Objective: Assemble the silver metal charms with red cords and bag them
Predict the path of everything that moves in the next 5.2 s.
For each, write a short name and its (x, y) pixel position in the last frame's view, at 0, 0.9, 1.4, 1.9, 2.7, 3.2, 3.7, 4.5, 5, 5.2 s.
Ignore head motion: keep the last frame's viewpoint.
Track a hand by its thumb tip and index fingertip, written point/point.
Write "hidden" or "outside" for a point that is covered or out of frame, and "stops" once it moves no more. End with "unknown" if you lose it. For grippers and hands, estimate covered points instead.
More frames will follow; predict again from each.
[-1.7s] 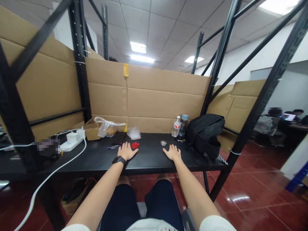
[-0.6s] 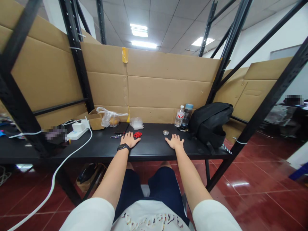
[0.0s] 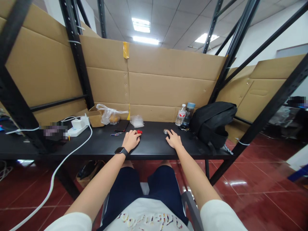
round silver metal charm: (166, 132) (166, 131) (166, 130) (166, 128) (151, 117) (151, 119) (151, 120) (149, 128) stops
short red cord: hidden hidden (150, 123) (149, 123) (148, 119) (149, 120) (150, 121) (149, 129) stops
left hand: (139, 137)/(141, 135) (141, 138)/(144, 136) (150, 124)/(150, 126) (150, 125)/(151, 125) (148, 120)/(148, 120) (149, 121)/(150, 121) (151, 122)/(151, 122) (147, 126)/(148, 127) (149, 131)/(149, 130) (149, 129)/(149, 129)
right hand: (167, 137)/(167, 130) (167, 133)/(166, 128) (167, 134)/(166, 128) (167, 131)/(165, 126) (151, 120)/(153, 116) (150, 122)/(152, 119) (152, 121)/(152, 123) (152, 131)/(151, 129) (153, 129)/(150, 127) (152, 128)/(150, 129)

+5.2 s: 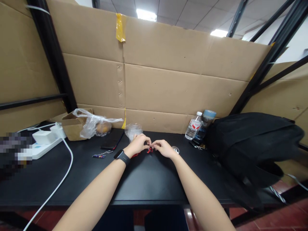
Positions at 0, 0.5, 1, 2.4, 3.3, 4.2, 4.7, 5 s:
round silver metal charm: (150, 150) (150, 150) (158, 146) stops
round silver metal charm: (176, 150) (176, 150) hidden (174, 149) (154, 136) (155, 138) (154, 139) (153, 143)
short red cord: (149, 151) (150, 150) (159, 144) (161, 144) hidden hidden hidden hidden
short red cord: hidden hidden hidden (146, 142) (151, 136) (153, 138) (154, 139) (156, 142)
left hand: (150, 147)/(150, 146) (151, 150)/(150, 149) (144, 143)/(147, 145) (147, 145)/(148, 144) (152, 136)/(153, 136) (153, 137)/(154, 138) (153, 136)/(154, 137) (155, 145)/(155, 144)
right hand: (154, 146)/(151, 147) (152, 148)/(152, 149) (159, 142)/(158, 143) (176, 154)/(172, 145) (153, 143)/(155, 134) (156, 137)/(154, 138) (156, 139)/(155, 142) (157, 141)/(157, 143)

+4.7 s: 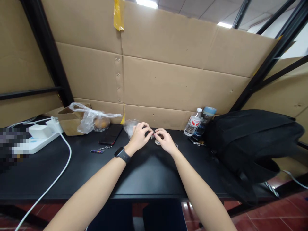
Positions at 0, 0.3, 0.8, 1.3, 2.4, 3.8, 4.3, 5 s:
round silver metal charm: (157, 142) (157, 142) (157, 142) hidden (157, 133) (160, 144) (157, 145) (156, 143)
round silver metal charm: (154, 135) (152, 138) (151, 140) (153, 137) (157, 133) (160, 144) (157, 145) (156, 143)
short red cord: (153, 135) (155, 138) (154, 140) (154, 138) (153, 132) (160, 144) (158, 144) (158, 145)
left hand: (152, 132)/(153, 133) (154, 141)/(154, 140) (154, 141)/(153, 141) (150, 137)/(151, 138) (136, 138)/(138, 138) (147, 151)/(156, 151) (145, 150)/(156, 152) (145, 150)/(158, 148)
right hand: (155, 135)/(154, 138) (156, 137)/(156, 139) (157, 137)/(156, 137) (157, 138)/(156, 138) (158, 134)/(158, 129) (160, 149)/(160, 147) (160, 149)/(157, 147) (160, 143)/(158, 144)

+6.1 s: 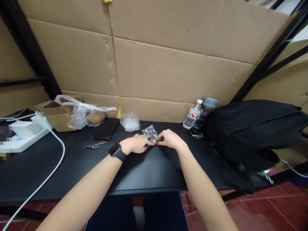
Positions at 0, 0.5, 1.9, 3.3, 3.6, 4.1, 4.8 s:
round silver metal charm: (154, 139) (153, 138) (151, 133) (153, 137) (153, 135) (152, 134) (151, 123)
small clear plastic bag: (150, 133) (149, 133) (151, 135) (153, 137) (153, 136) (151, 133) (152, 122)
left hand: (145, 148)/(156, 145) (147, 148)/(156, 146) (146, 146)/(152, 149) (149, 140)/(150, 138) (146, 134)/(150, 130) (138, 130)/(140, 132) (133, 139)/(135, 142)
right hand: (159, 145)/(157, 141) (157, 144)/(155, 141) (154, 135)/(155, 127) (154, 142)/(152, 137) (155, 136)/(153, 133) (153, 137)/(150, 135) (171, 144)/(169, 135)

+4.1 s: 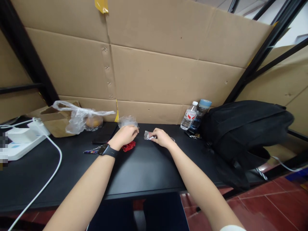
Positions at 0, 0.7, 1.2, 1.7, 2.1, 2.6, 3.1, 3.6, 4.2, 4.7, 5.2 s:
round silver metal charm: (151, 136) (150, 125) stops
round silver metal charm: hidden (169, 140) (169, 140) (159, 133) (150, 130) (148, 132) (148, 131) (149, 130) (149, 130) (150, 130) (150, 133)
short red cord: hidden hidden (136, 138) (142, 134) (144, 130) (146, 133) (146, 131) (148, 130) (149, 129) (149, 130) (150, 133)
small clear plastic bag: (149, 135) (150, 125) stops
left hand: (137, 133)/(139, 135) (132, 142)/(133, 145) (136, 140)/(137, 142) (143, 133)/(144, 134) (145, 131)/(144, 126) (148, 133)/(147, 133) (147, 133)/(148, 131) (148, 130)/(148, 131) (148, 130)/(150, 130) (148, 131)/(149, 131) (151, 135)/(151, 129)
right hand: (151, 139)/(148, 137) (169, 146)/(167, 136) (171, 145)/(167, 137) (160, 138)/(158, 130) (149, 138)/(151, 128) (148, 138)/(150, 129) (148, 138)/(150, 131) (149, 136)/(151, 129) (150, 136)/(153, 131) (151, 132)/(151, 133) (151, 134)/(152, 135)

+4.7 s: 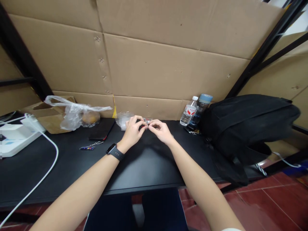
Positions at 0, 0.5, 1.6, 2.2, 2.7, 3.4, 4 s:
round silver metal charm: (148, 125) (148, 128) (152, 138) stops
round silver metal charm: hidden hidden (168, 137) (169, 136) (155, 125) (146, 125) (145, 128)
short red cord: (147, 125) (148, 129) (153, 136) stops
short red cord: hidden hidden hidden (140, 129) (142, 127) (146, 125) (147, 127)
left hand: (146, 126)/(147, 126) (149, 131)/(150, 125) (136, 139)/(137, 140) (141, 130)/(141, 131) (145, 128)/(144, 129) (146, 126)/(147, 126) (144, 124)/(147, 121)
right hand: (149, 127)/(149, 128) (150, 130)/(150, 131) (167, 139)/(166, 131) (170, 141)/(167, 133) (157, 131)/(156, 122) (149, 125)/(148, 127) (149, 129)/(150, 131)

